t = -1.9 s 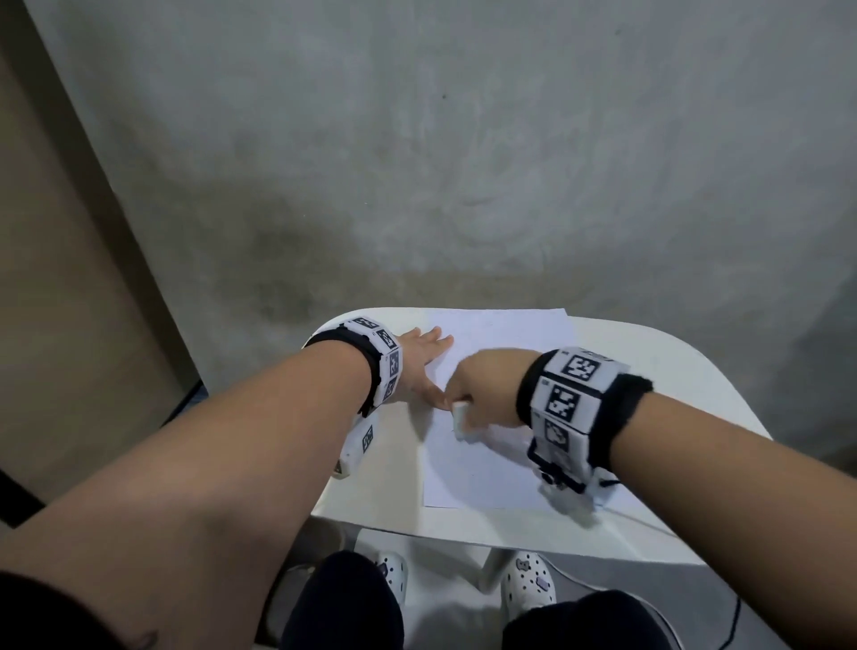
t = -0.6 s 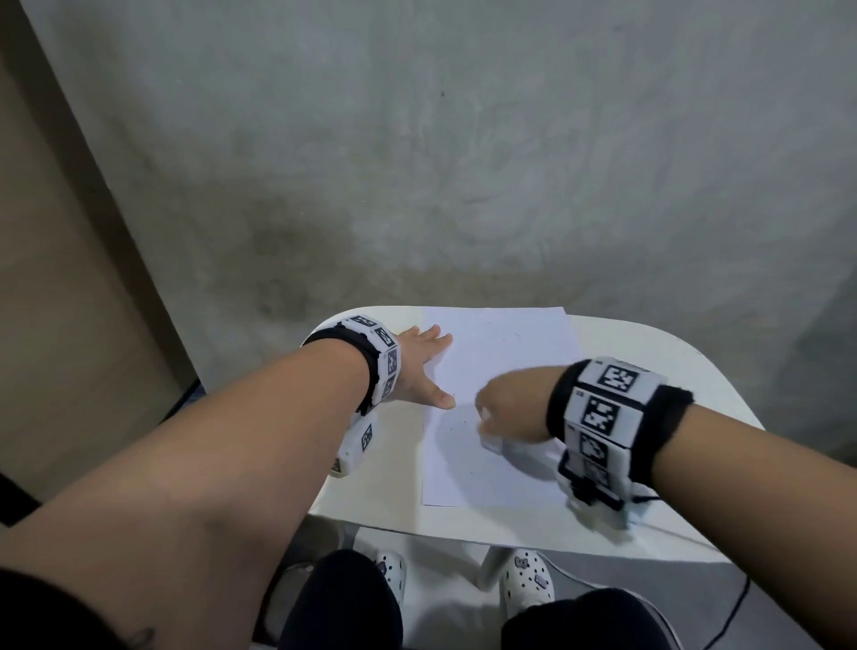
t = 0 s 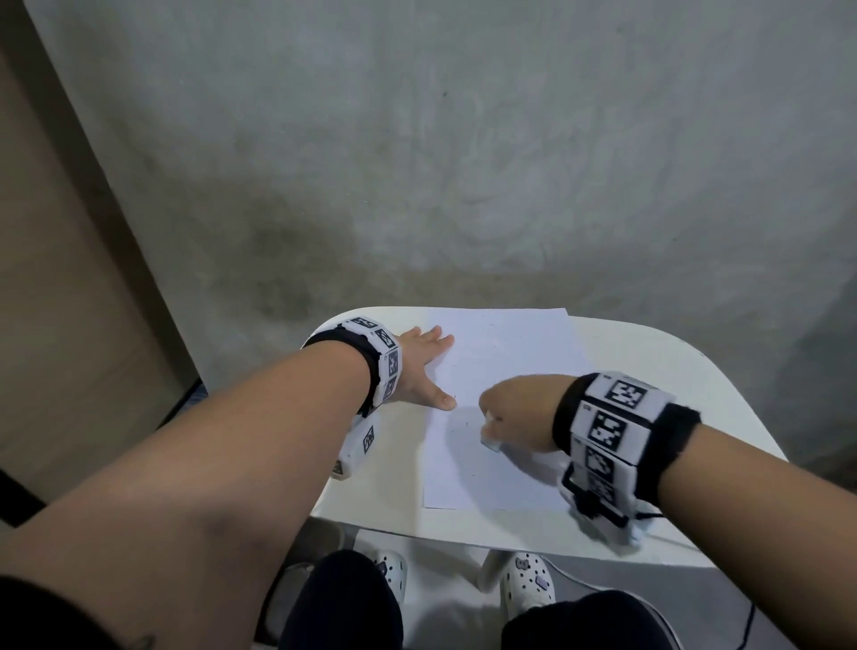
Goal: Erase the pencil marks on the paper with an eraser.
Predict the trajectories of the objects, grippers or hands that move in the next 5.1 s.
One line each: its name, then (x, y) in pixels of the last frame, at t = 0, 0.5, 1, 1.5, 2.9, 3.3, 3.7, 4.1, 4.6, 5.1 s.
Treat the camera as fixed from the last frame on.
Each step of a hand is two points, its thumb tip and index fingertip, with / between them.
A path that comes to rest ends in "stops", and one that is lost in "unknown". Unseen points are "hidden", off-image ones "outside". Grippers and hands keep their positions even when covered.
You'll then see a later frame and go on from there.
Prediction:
small white eraser: (489, 436) (506, 445) (509, 439) (499, 420) hidden hidden hidden hidden hidden hidden
left hand: (452, 404)/(449, 334) (452, 405)/(449, 335) (452, 403)/(449, 333) (454, 406)/(452, 335) (475, 410)/(469, 334) stops
right hand: (487, 433)/(498, 432) (501, 446)/(512, 441) (498, 432)/(513, 430) (496, 415)/(513, 415) (500, 410)/(501, 404) (508, 416)/(507, 413) (509, 425)/(506, 421) (505, 418)/(508, 415) (516, 427)/(521, 425) (529, 452)/(531, 445)

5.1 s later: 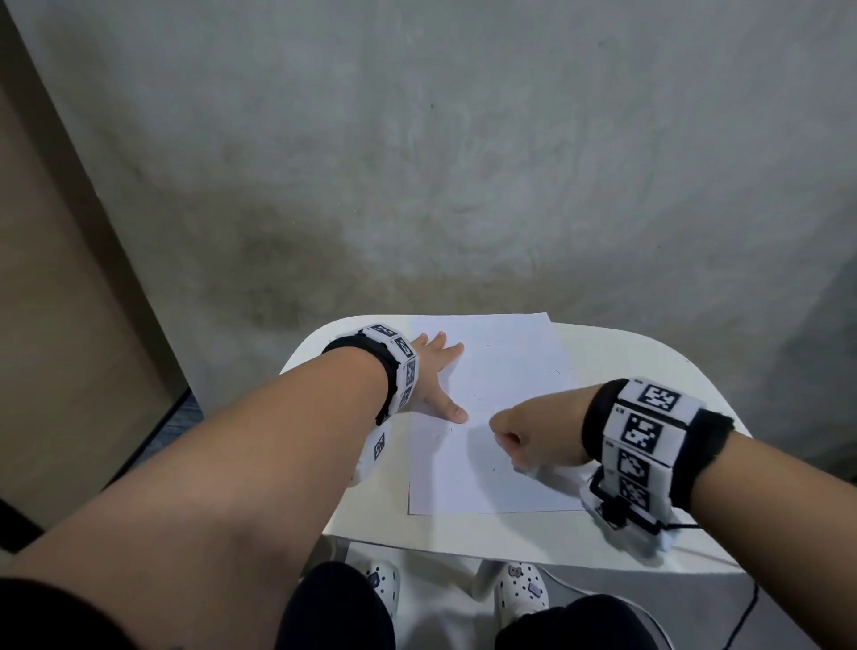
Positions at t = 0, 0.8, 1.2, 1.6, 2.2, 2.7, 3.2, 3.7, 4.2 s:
right hand: (517, 459)/(519, 453) (528, 456)/(530, 450) (532, 447)/(534, 443) (522, 433)/(524, 428) (552, 452)/(548, 447) (544, 426)/(535, 432) (533, 404)/(530, 408) (518, 403)/(511, 401) (511, 413)/(507, 415)

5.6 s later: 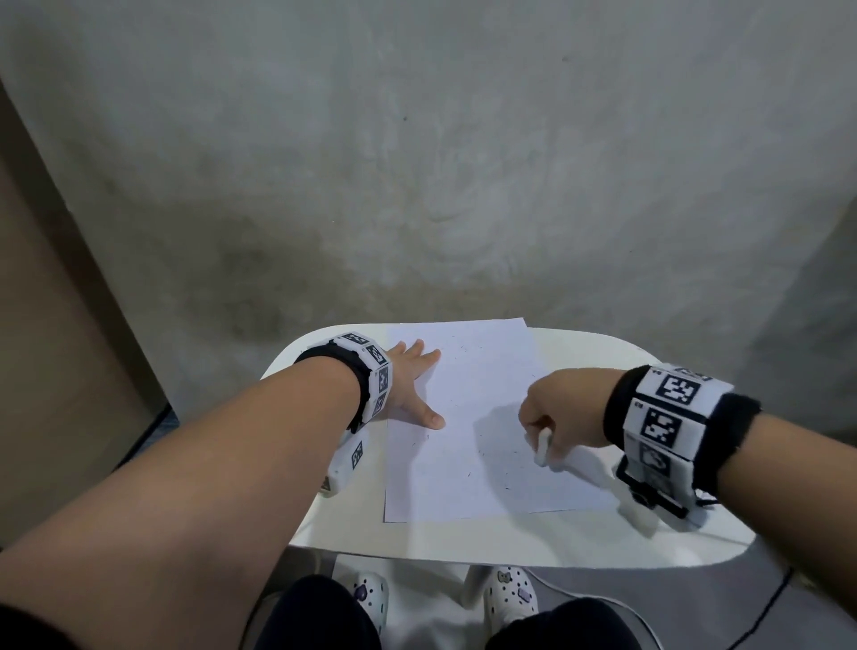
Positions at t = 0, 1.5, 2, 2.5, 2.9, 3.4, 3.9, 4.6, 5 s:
small white eraser: (542, 446) (539, 397) (528, 390) (536, 428) (543, 438) (558, 446) (567, 452) (555, 424) (545, 414)
left hand: (441, 424)/(438, 347) (489, 409)/(483, 346) (493, 425)/(475, 367) (495, 441)/(486, 355) (490, 452)/(482, 352) stops
right hand: (551, 456)/(544, 449) (543, 410)/(544, 397) (532, 399)/(532, 397) (544, 434)/(539, 433) (553, 440)/(549, 444) (567, 455)/(557, 453) (578, 461)/(573, 456) (569, 422)/(565, 429) (557, 415)/(555, 421)

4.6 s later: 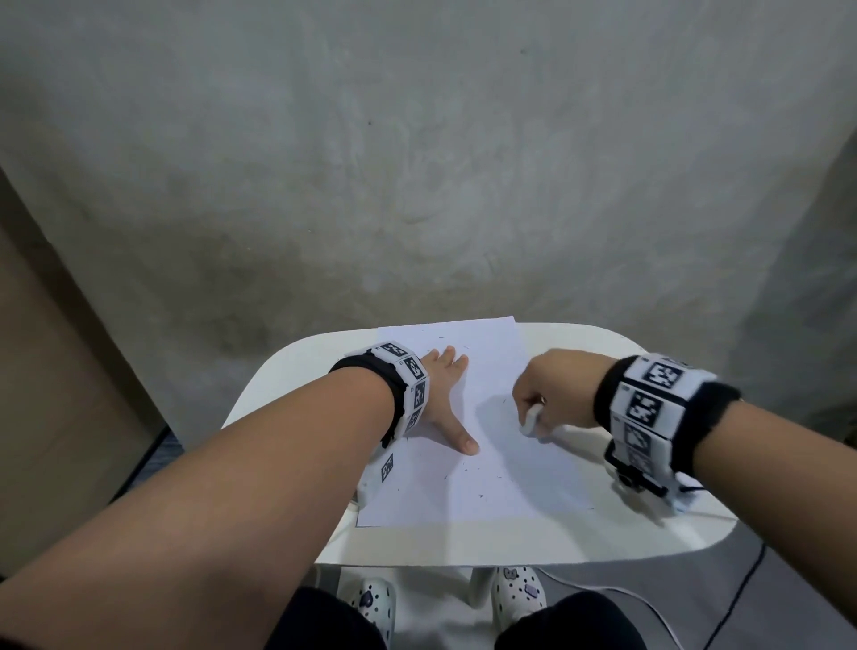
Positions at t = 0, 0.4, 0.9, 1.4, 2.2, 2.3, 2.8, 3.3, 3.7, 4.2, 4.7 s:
small white eraser: (532, 420) (522, 410) (534, 432) (488, 409) (506, 466) (479, 447) (463, 436) (423, 433) (416, 442) (408, 465) (429, 478)
left hand: (471, 451)/(462, 352) (471, 451)/(461, 351) (471, 451)/(461, 352) (467, 434)/(461, 355) (459, 431)/(451, 355) (459, 434)/(453, 354) (456, 431)/(452, 354) (414, 426)/(428, 352) (408, 419)/(427, 355) (415, 415)/(426, 354) (425, 419)/(426, 354)
right hand: (546, 416)/(541, 424) (535, 410)/(531, 416) (549, 439)/(541, 442) (496, 410)/(495, 412) (516, 477)/(510, 477) (489, 454)/(487, 456) (480, 432)/(471, 445) (426, 439)/(414, 445) (414, 453)/(403, 451) (402, 468)/(387, 460) (424, 494)/(420, 486)

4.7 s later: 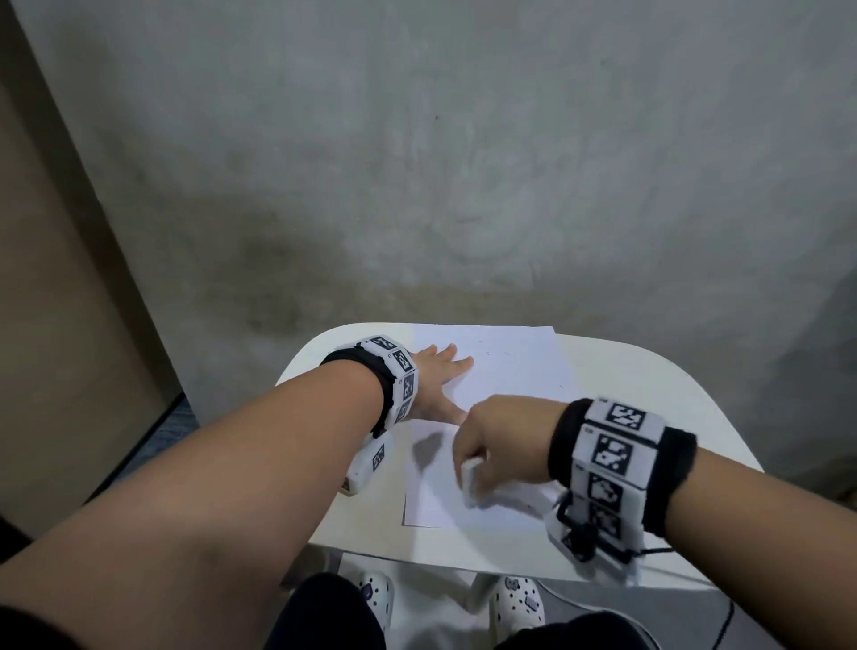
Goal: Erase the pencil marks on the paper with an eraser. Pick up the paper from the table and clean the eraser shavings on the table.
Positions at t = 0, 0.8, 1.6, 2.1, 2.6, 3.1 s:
white sheet of paper: (490, 414) (490, 414) (495, 422) (502, 364) (559, 266) (559, 278)
small white eraser: (470, 481) hidden hidden hidden (692, 387) hidden
left hand: (466, 421)/(469, 356) (464, 423)/(470, 358) (465, 422)/(471, 358) (443, 331)/(421, 299) (439, 220)/(435, 229) (459, 275)/(443, 297)
right hand: (473, 498)/(467, 489) (611, 370)/(630, 362) (530, 323)/(560, 313) (585, 347)/(565, 324) (653, 266)/(653, 232) (636, 302)/(628, 286)

